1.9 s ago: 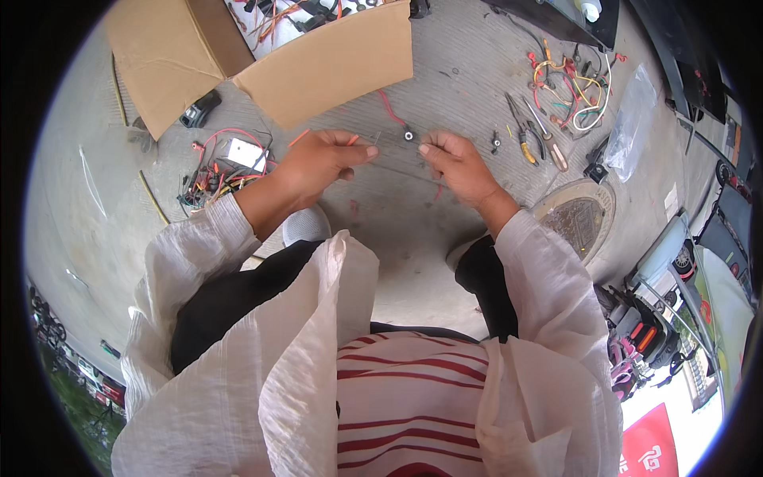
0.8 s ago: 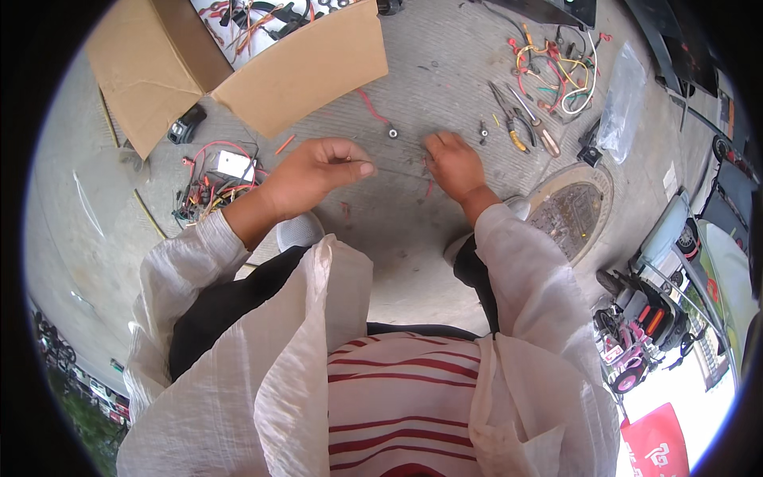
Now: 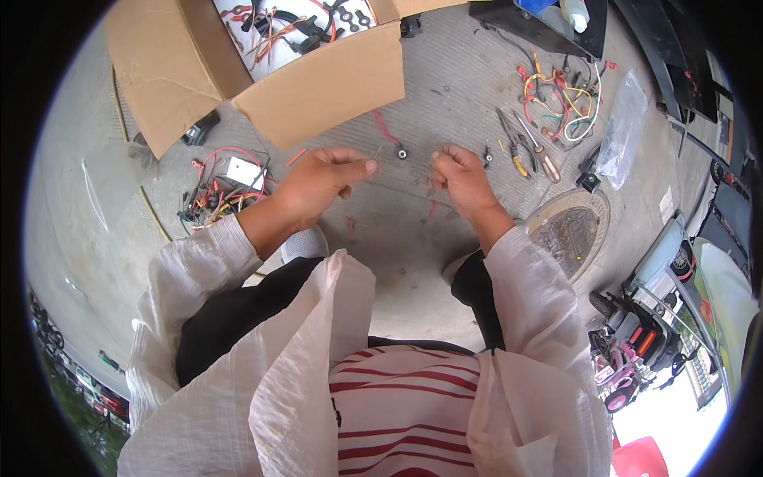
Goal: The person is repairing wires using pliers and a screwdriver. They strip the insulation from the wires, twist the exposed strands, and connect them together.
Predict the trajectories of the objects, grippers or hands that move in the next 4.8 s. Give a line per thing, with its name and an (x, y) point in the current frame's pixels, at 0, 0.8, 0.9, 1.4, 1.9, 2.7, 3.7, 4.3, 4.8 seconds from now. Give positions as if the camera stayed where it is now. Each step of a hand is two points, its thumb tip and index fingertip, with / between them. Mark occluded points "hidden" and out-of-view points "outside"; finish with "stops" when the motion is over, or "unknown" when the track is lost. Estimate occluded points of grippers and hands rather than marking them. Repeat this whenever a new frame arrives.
right hand: (431, 163)/(431, 164) (394, 156)/(393, 164) (393, 157)/(391, 166) (454, 160)/(458, 137) (459, 165)/(464, 150) (460, 153)/(464, 150) (431, 166)/(433, 168) (376, 177)/(384, 179) (388, 155)/(383, 150)

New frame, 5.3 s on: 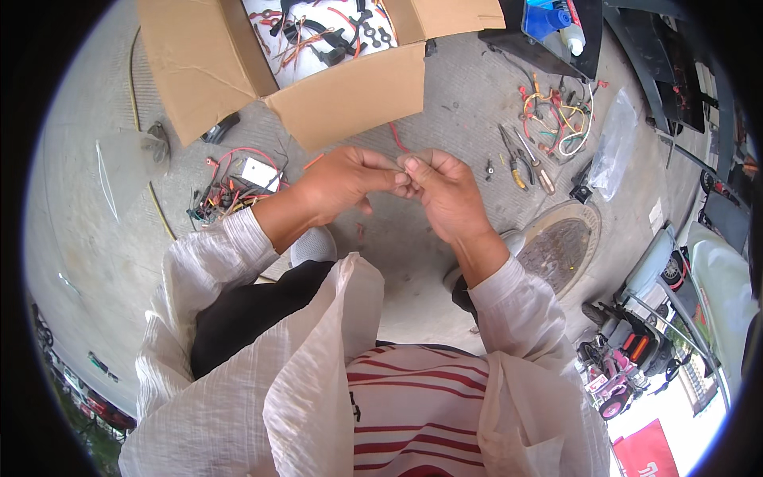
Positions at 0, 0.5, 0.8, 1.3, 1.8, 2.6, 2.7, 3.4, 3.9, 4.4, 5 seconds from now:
short orange insulated wire: hidden hidden hidden hidden (573, 148) (591, 154) (602, 149) (600, 154) (603, 156) (598, 153) (569, 128)
thin bundle of bare copper strands: (403, 171) hidden hidden hidden (587, 103) (580, 105) (574, 102) hidden hidden hidden (568, 96)
left hand: (405, 175)/(404, 184) (425, 167)/(427, 174) (496, 142)/(493, 149) (561, 148)/(554, 156) (584, 120)/(586, 120) (578, 119)/(581, 122) (572, 117)/(574, 122) (585, 166)/(588, 165) (588, 171)/(593, 164) (586, 168)/(589, 163) (569, 113)/(568, 112)
right hand: (410, 159)/(404, 168) (422, 143)/(427, 160) (493, 114)/(497, 134) (576, 136)/(560, 139) (571, 153)/(578, 141) (592, 163)/(592, 156) (604, 155)/(599, 151) (605, 161)/(605, 148) (606, 166)/(619, 165) (601, 163)/(615, 162) (567, 159)/(577, 146)

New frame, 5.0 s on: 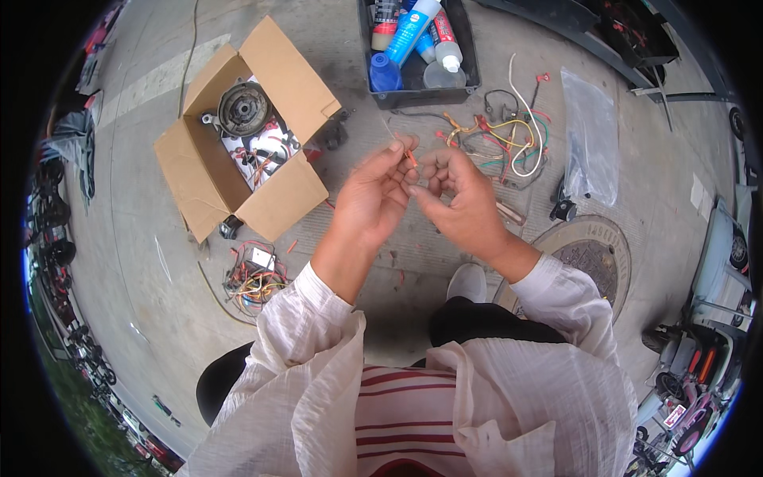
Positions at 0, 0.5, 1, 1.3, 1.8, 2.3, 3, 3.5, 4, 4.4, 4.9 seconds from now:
short orange insulated wire: (410, 157) (431, 163) (433, 168) (435, 170) (436, 175) (432, 172) (435, 172) (433, 176) stops
left hand: (392, 146)/(407, 142) (409, 159)/(421, 154) (423, 187)/(430, 184) (423, 188)/(430, 185) (424, 191)/(430, 186) (420, 187)/(427, 184) (423, 188)/(430, 181) (422, 193)/(427, 185) stops
right hand: (417, 187)/(425, 169) (434, 171)/(435, 160) (445, 171)/(440, 159) (450, 174)/(445, 164) (455, 181)/(453, 172) (445, 182)/(445, 178) (448, 180)/(456, 169) (449, 186)/(455, 176) (443, 192)/(449, 181) stops

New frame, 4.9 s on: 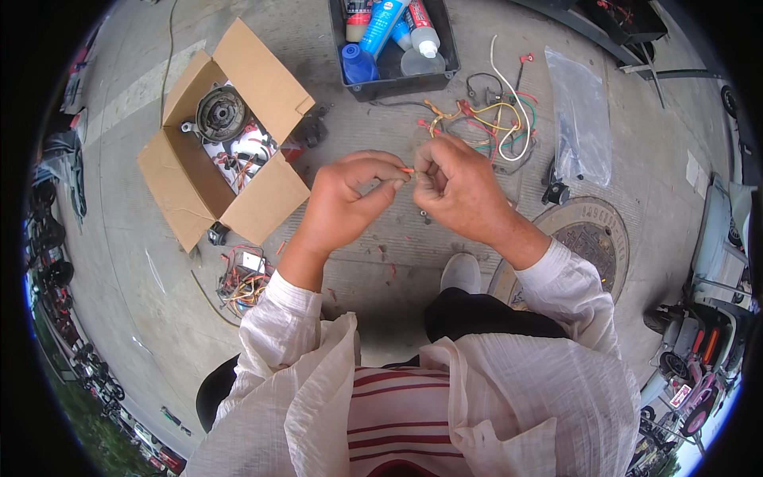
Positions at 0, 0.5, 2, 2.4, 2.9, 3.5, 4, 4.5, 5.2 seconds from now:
right hand: (421, 180)/(426, 168) (423, 172)/(419, 161) (416, 178)/(411, 183) (417, 175)/(420, 166) (421, 178)/(426, 170) (420, 182)/(426, 177) (418, 185)/(429, 175) (419, 184)/(431, 174) (423, 183)/(433, 170)

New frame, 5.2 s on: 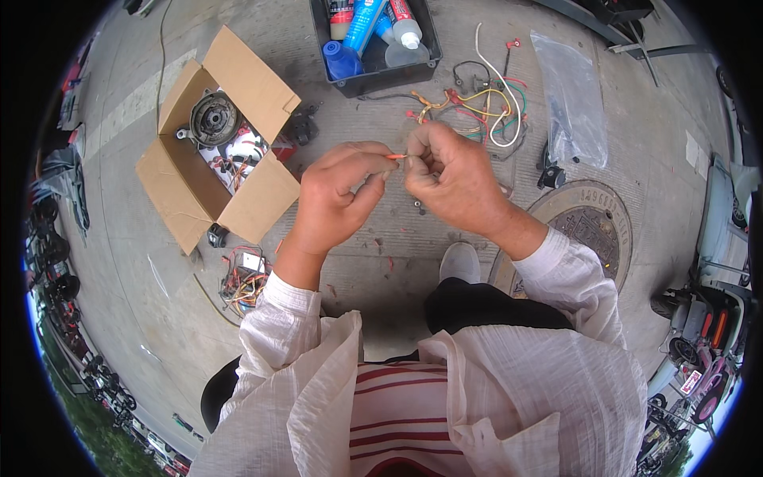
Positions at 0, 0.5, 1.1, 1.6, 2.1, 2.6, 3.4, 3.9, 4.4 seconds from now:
right hand: (407, 170)/(417, 156) (407, 164)/(411, 151) (432, 140)/(438, 130) (417, 169)/(413, 159) (416, 155)/(412, 139) (414, 169)/(416, 157) (410, 174)/(416, 164) (415, 166)/(420, 151) (408, 160)/(406, 144)

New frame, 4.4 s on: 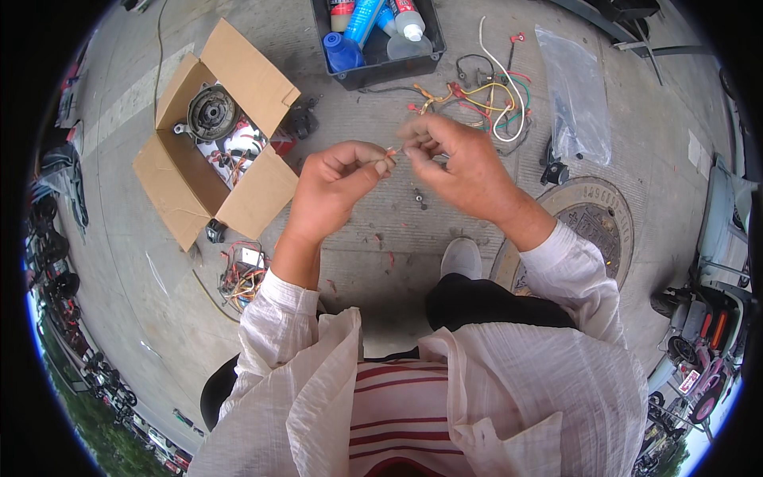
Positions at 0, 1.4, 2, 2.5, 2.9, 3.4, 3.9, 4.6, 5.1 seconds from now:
right hand: (411, 155)/(410, 138) (412, 163)/(413, 152) (413, 166)/(417, 154) (405, 157)/(401, 147) (406, 157)/(403, 146) (412, 159)/(418, 148) stops

